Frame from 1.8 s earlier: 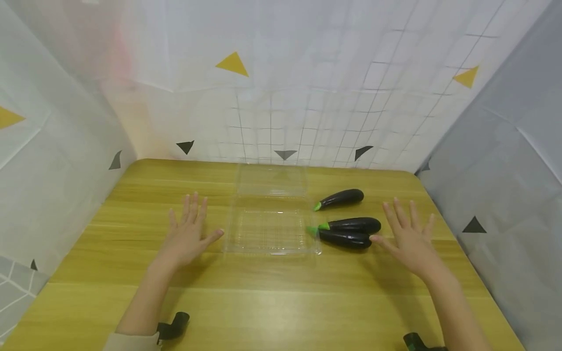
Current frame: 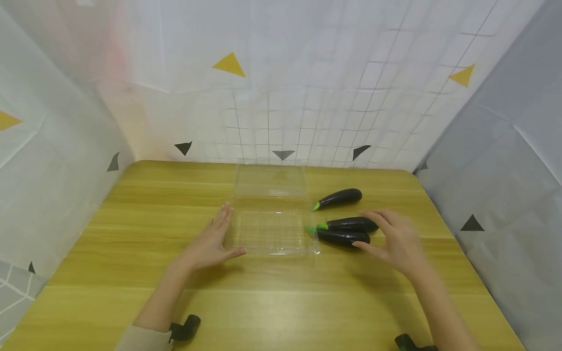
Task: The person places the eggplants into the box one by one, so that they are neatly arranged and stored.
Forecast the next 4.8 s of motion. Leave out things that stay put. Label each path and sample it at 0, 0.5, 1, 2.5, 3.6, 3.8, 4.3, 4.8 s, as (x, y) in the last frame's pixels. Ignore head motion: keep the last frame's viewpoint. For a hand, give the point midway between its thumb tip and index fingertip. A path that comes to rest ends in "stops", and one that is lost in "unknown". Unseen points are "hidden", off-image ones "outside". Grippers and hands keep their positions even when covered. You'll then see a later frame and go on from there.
dark purple eggplant with green stem: (342, 237) (342, 237) (341, 238) (357, 226) (321, 210) (316, 209) (302, 207) (289, 201)
right hand: (363, 229) (355, 235) (357, 244) (378, 233) (341, 215) (337, 214) (323, 212) (309, 205)

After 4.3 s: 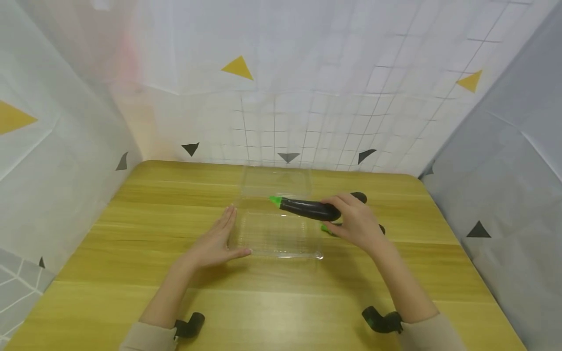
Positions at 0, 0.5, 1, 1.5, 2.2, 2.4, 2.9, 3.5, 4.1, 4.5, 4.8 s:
dark purple eggplant with green stem: (307, 209) (294, 203) (286, 206) (277, 215) stops
right hand: (328, 214) (314, 207) (305, 209) (295, 216) (293, 216) (294, 217) (293, 215) (301, 214) (309, 219) (330, 224) (342, 225)

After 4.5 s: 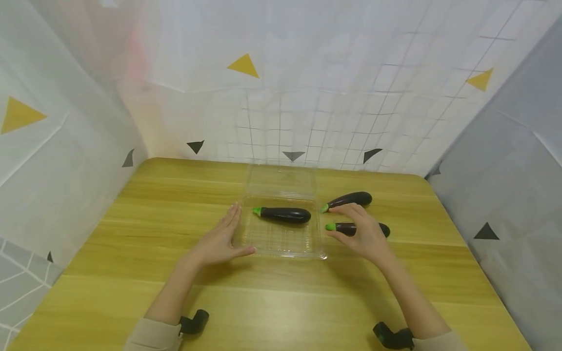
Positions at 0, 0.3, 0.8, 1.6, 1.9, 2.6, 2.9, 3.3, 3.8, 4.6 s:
right hand: (335, 223) (347, 225) (358, 227) (366, 228) (370, 229) (375, 232) (374, 230) (375, 230) (376, 233) (378, 234)

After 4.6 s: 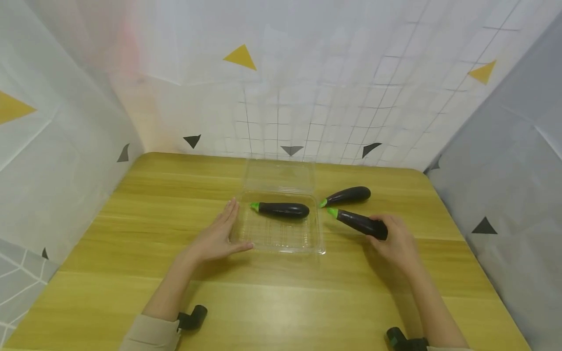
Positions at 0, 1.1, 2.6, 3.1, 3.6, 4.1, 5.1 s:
dark purple eggplant with green stem: (359, 223) (345, 213) (308, 212) (302, 214) (289, 216) (279, 219) (280, 225)
right hand: (377, 229) (361, 220) (323, 217) (316, 219) (303, 220) (293, 222) (294, 227)

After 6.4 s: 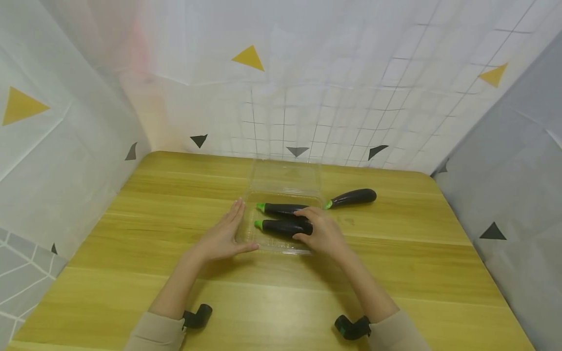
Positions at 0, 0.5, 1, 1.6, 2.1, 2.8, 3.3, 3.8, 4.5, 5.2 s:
right hand: (300, 226) (308, 223) (323, 218) (340, 213) (350, 213) (363, 206) (367, 200) (367, 198) (363, 195) (363, 193)

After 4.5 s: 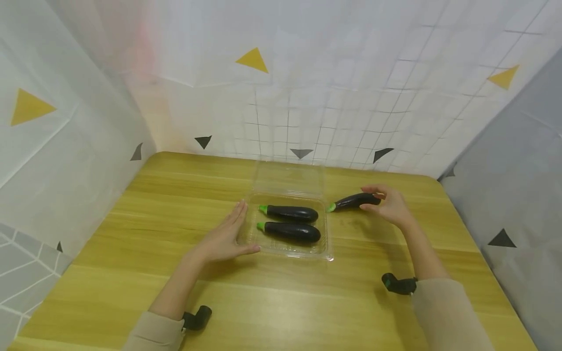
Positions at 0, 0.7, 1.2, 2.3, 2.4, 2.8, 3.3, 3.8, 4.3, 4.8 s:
dark purple eggplant with green stem: (356, 200) (356, 200) (356, 203) (362, 204) (365, 200) (364, 193) (349, 194) (331, 197) (314, 200) (300, 204)
right hand: (367, 199) (367, 196) (367, 202) (376, 209) (378, 206) (379, 199) (365, 201) (348, 204) (332, 207) (319, 211)

